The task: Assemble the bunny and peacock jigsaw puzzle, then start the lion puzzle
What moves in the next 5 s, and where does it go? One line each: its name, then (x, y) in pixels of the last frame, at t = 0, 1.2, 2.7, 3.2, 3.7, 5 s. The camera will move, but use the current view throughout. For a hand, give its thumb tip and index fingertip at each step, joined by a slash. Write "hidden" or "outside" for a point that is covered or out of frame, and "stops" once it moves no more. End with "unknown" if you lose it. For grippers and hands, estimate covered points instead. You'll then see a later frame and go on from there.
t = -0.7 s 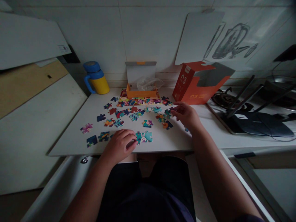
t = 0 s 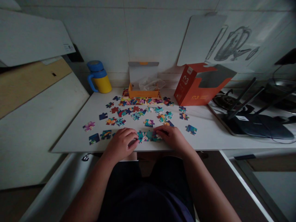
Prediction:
teal and purple bunny puzzle piece: (156, 135) (154, 136) (149, 143) (148, 139) stops
teal, purple and yellow puzzle piece: (149, 123) (149, 123) (149, 123) (149, 123) (149, 120) (185, 125)
left hand: (137, 140)/(138, 139) (137, 141)/(139, 138) (138, 143)/(145, 137) (138, 143)/(142, 138) (137, 143)/(143, 137) (138, 142)/(141, 136)
right hand: (158, 132)/(154, 132) (161, 130)/(159, 129) (152, 149)/(147, 144) (153, 135)/(149, 134) (153, 124)/(153, 119) (187, 120)/(188, 121)

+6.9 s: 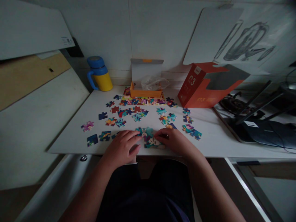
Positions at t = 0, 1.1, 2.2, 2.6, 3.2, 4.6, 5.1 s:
teal puzzle piece: (161, 111) (161, 111) (161, 111) (161, 110) (155, 126) (155, 132) (155, 132)
right hand: (158, 138)/(154, 139) (157, 139)/(155, 138) (162, 115)/(166, 114) (160, 113)/(165, 107) (155, 125)/(156, 123) (157, 136)/(159, 131) (156, 135)/(154, 131)

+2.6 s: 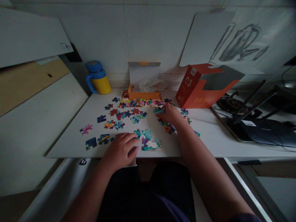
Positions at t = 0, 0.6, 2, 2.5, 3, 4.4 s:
teal puzzle piece: (159, 111) (153, 127) (154, 134) stops
left hand: (137, 147)/(141, 142) (137, 147)/(140, 142) (137, 147)/(141, 142) (136, 148)/(141, 144) (142, 154)/(146, 139) (140, 151)/(145, 139)
right hand: (159, 114)/(163, 108) (154, 127)/(154, 125) (155, 137)/(158, 133) (154, 137)/(153, 133) (151, 129)/(153, 130) (157, 116)/(159, 120)

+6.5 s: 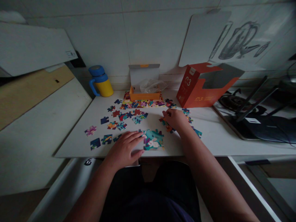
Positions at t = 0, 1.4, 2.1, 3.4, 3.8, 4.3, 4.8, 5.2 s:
right hand: (164, 113)/(166, 117) (163, 114)/(164, 119) (208, 123)/(208, 128) (172, 120)/(176, 116) (173, 120)/(175, 114) (169, 118)/(170, 117) (169, 118)/(169, 118) (170, 114)/(172, 109)

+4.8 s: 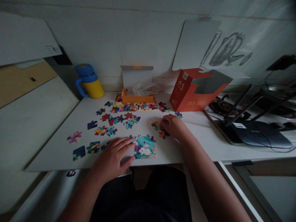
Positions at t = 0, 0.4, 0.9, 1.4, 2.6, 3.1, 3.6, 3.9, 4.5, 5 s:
teal and yellow patterned puzzle piece: (166, 120) (166, 118) (164, 118) (166, 119) (163, 116) (163, 153) (160, 151) (159, 151) (158, 153) (156, 152)
navy and red puzzle piece: (163, 109) (164, 109) (159, 115) (156, 117) stops
right hand: (162, 123)/(162, 123) (163, 118)/(165, 113) (163, 119)/(162, 119) (161, 120)/(165, 117) (163, 116)/(165, 116) (164, 154)/(157, 148) (161, 153)/(160, 147) (160, 152)/(160, 147) (158, 152)/(161, 150) (157, 153)/(158, 154)

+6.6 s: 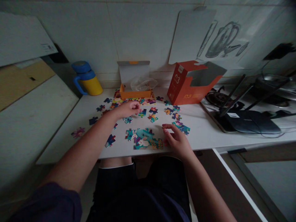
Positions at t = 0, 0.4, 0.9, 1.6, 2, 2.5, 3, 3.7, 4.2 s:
teal, purple and yellow puzzle piece: (178, 125) (178, 125) (178, 125) (178, 125) (178, 125) (178, 125) (178, 125) (178, 124) (168, 127)
teal and navy puzzle piece: (142, 113) (157, 118) (160, 133) (157, 132) (156, 132) (156, 133) (155, 132) (157, 134) (157, 134)
left hand: (144, 111)/(138, 111) (157, 116)/(154, 117) (160, 132)/(156, 130) (151, 151)/(151, 144) (148, 155)/(151, 147) (147, 155)/(151, 147) (156, 158)/(155, 141) (151, 158)/(155, 151) (132, 164)/(131, 153)
right hand: (164, 130)/(163, 129) (165, 128)/(164, 129) (166, 129)/(165, 130) (160, 135)/(159, 129) (158, 136)/(159, 128) (157, 137)/(157, 130) (158, 135)/(157, 132) (178, 123)/(183, 122) (171, 127)/(174, 128)

